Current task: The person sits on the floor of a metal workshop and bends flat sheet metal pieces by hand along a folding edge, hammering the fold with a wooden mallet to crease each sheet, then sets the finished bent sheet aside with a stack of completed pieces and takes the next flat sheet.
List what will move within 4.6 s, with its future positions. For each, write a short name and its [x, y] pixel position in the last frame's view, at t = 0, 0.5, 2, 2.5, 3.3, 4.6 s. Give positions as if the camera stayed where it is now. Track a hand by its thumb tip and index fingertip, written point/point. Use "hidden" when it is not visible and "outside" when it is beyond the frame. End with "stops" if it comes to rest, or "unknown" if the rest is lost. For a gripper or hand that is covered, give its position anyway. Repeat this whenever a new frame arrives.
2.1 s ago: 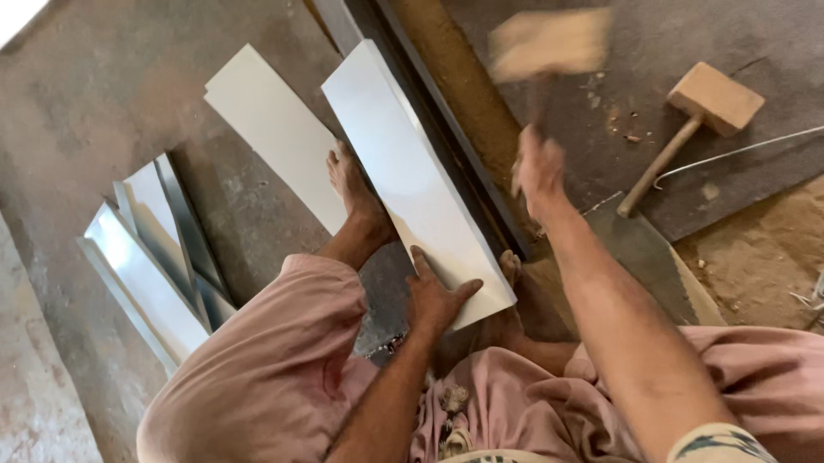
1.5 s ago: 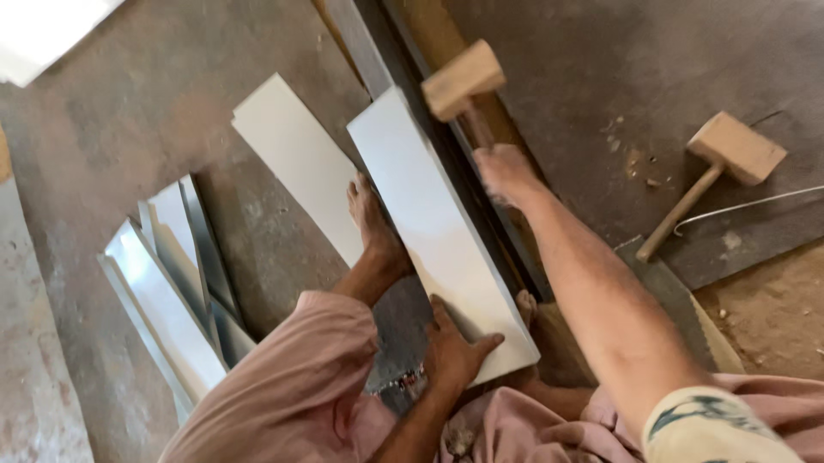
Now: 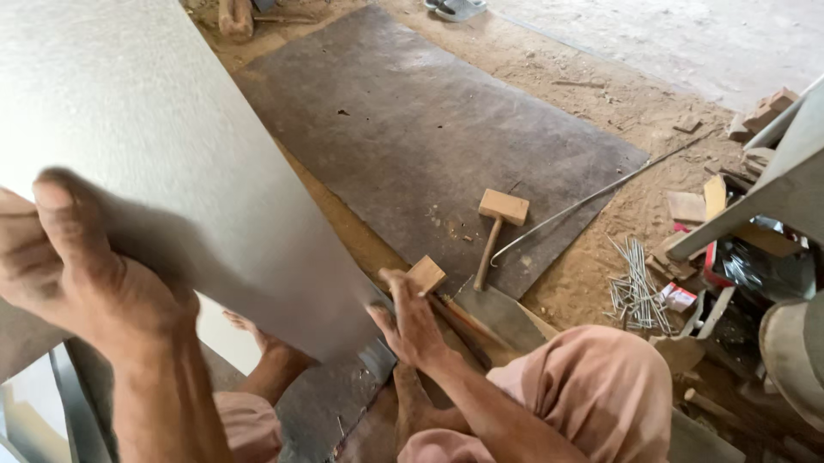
wooden mallet with dark handle: [427, 280] [427, 280] [417, 296] [450, 283] [412, 300] [331, 204]
metal sheet with folded edge: [167, 167] [278, 207] [333, 310] [339, 325] [319, 302] [305, 283]
left hand: [92, 201]/[108, 237] [318, 292]/[315, 292] [365, 349]/[372, 343] [365, 350]/[371, 347] [363, 345]/[369, 343] [322, 289]/[285, 248]
right hand: [377, 308]/[389, 279] [393, 312]/[392, 310] [445, 334]/[458, 321] [433, 342]/[444, 328] [444, 335]/[459, 335] [373, 232]/[379, 249]

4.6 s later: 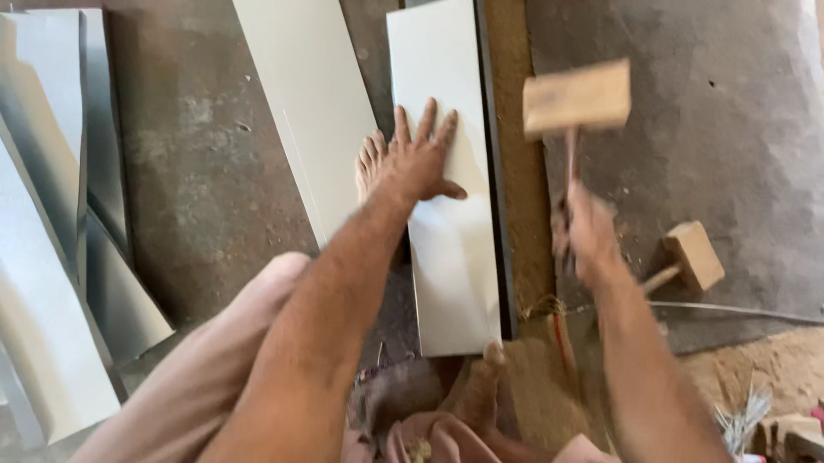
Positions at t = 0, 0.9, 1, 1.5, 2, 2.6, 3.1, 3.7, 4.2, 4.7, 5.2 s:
wooden mallet with dark handle: [575, 118] [533, 34] [527, 36] [516, 6] [653, 7] [694, 85] [586, 195] [541, 308] [753, 169] [525, 60] [609, 33]
metal sheet with folded edge: [445, 180] [447, 175] [448, 178] [447, 177] [446, 176] [442, 180] [439, 181] [437, 199] [442, 185] stops
left hand: [461, 206]/[453, 113] [464, 208]/[457, 111] [464, 209]/[457, 112] [462, 206]/[456, 110] [462, 205]/[453, 108] [457, 204]/[449, 103] [445, 202]/[443, 105] [442, 195]/[436, 110] [447, 202]/[447, 102] stops
right hand: [575, 189]/[560, 213] [543, 92]/[534, 123] [541, 92]/[533, 122] [540, 55]/[538, 76] [556, 84]/[558, 90] [568, 182]/[566, 193] [564, 293]/[559, 311] [563, 387]/[572, 382] [620, 244]/[591, 251] [580, 120]/[549, 154] [585, 62]/[550, 88]

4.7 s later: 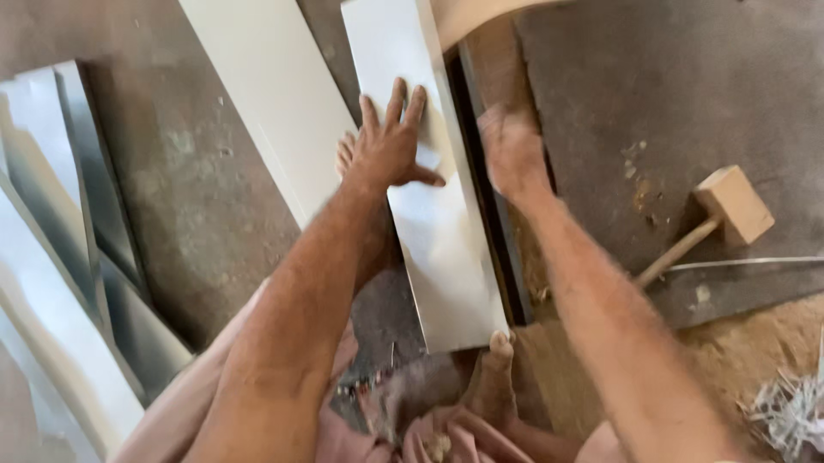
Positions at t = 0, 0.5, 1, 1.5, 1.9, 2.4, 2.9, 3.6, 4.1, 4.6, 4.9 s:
wooden mallet with dark handle: [487, 23] outside outside [649, 69] [754, 150] [609, 273] outside [691, 240] [621, 280] [668, 258] [627, 225]
metal sheet with folded edge: [427, 177] [427, 171] [427, 174] [426, 171] [421, 169] [429, 179] [418, 152] [422, 166] [426, 178] [429, 193] [434, 196]
left hand: [438, 187]/[419, 87] [436, 191]/[418, 87] [439, 191]/[417, 88] [436, 190]/[415, 86] [435, 183]/[408, 105] [468, 300]/[415, 237] [462, 265]/[404, 199] [457, 270]/[400, 207] [457, 274]/[399, 208] [461, 300]/[400, 233] [465, 315]/[404, 248]
right hand: [560, 78]/[534, 122] [558, 10]/[525, 48] [559, 44]/[528, 73] [589, 149]/[553, 176] [619, 211]/[584, 228] [624, 345]/[596, 397] [769, 330]/[698, 334] [631, 315]/[597, 328] [569, 357]/[559, 392] [617, 312]/[584, 315] [592, 279]/[571, 287]

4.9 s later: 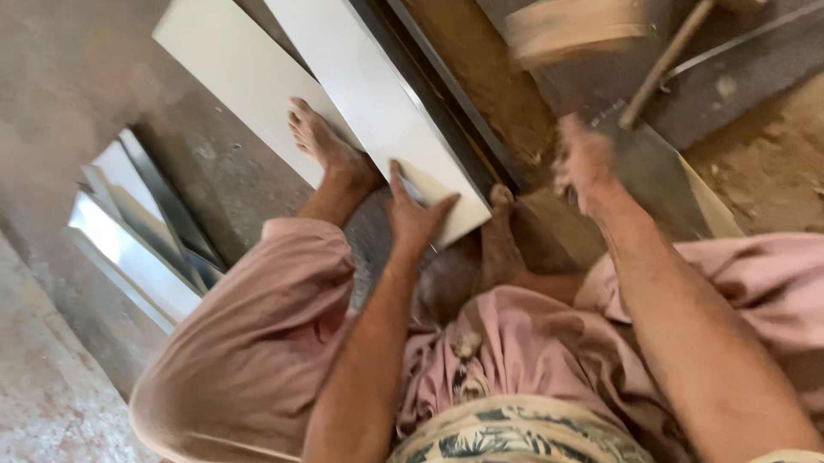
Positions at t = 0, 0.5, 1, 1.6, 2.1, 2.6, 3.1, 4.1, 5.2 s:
wooden mallet with dark handle: [573, 46] outside [452, 10] [583, 70] [582, 80] stops
metal sheet with folded edge: [376, 100] [389, 106] [391, 114] outside [91, 300] [76, 262] stops
flat metal sheet with notched corners: [245, 77] [245, 77] [245, 77] [245, 77] [245, 77] [261, 95] [248, 90] outside [376, 106]
left hand: [456, 199]/[384, 162] [470, 215]/[397, 175] [450, 209]/[392, 191] outside [204, 337]/[191, 319] [347, 204]/[331, 199] [335, 181]/[335, 179] [312, 61]/outside [431, 184]/[437, 178]
right hand: [563, 117]/[554, 138] [516, 54]/[510, 87] [463, 79]/[468, 96] [555, 123]/[556, 142] [540, 109]/[545, 95] [375, 159]/[372, 116] [350, 123]/[352, 122] [480, 137]/[483, 128] [461, 123]/[472, 134]

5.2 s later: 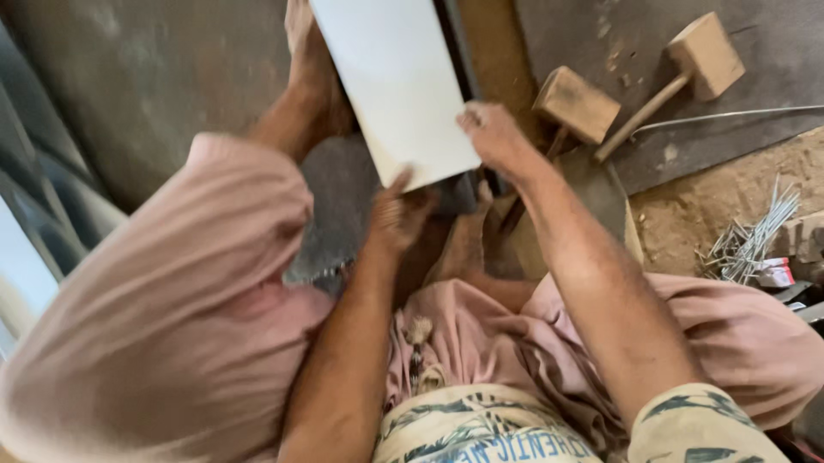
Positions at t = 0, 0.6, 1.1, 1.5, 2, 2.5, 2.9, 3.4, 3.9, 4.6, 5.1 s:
wooden mallet with dark handle: [572, 116] [572, 116] [572, 116] [573, 115] [536, 156] [521, 125] [550, 115] [525, 101] [525, 105] outside outside
flat metal sheet with notched corners: [386, 64] [387, 111] [396, 133] [397, 136] [406, 153] [396, 131] [392, 106] [398, 97] [381, 22] outside outside
left hand: [406, 165]/[409, 160] [443, 154]/[447, 148] [441, 156]/[443, 152] [436, 157]/[438, 152] [431, 153]/[434, 149] [433, 150]/[433, 145] [433, 150]/[435, 146] [438, 155]/[440, 159] [460, 214]/[441, 222] [422, 59]/outside [426, 59]/outside
right hand: [458, 114]/[462, 128] [476, 143]/[482, 126] [501, 151]/[505, 131] [539, 178]/[539, 183] [540, 250]/[541, 253] [530, 216]/[552, 210] [535, 215]/[551, 209] [532, 175]/[546, 182] [529, 181]/[541, 188] outside outside

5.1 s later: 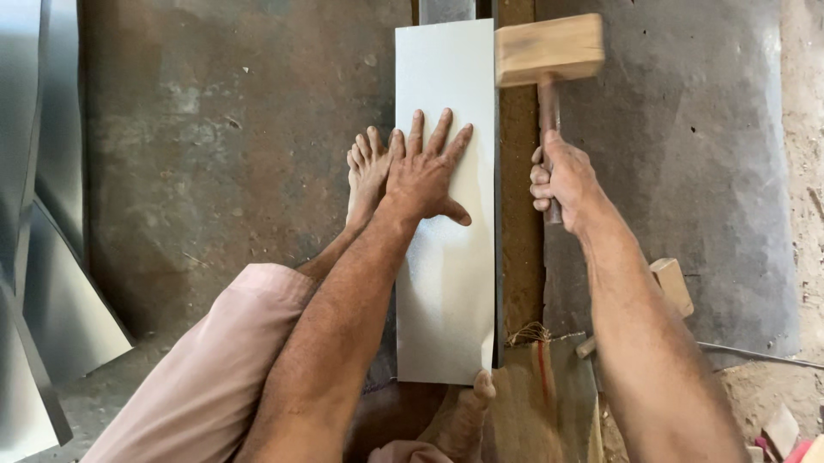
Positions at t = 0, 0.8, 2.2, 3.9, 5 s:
wooden mallet with dark handle: [548, 72] [552, 57] [596, 42] [532, 296] [565, 78]
flat metal sheet with notched corners: [445, 203] [446, 202] [440, 200] [422, 213] [432, 199]
left hand: [461, 231]/[468, 126] [457, 221]/[461, 121] [448, 217]/[454, 118] [442, 201]/[458, 111] [444, 220]/[452, 116]
right hand: [557, 130]/[544, 158] [554, 122]/[543, 150] [561, 137]/[560, 140] [522, 362]/[521, 370] [558, 130]/[534, 161]

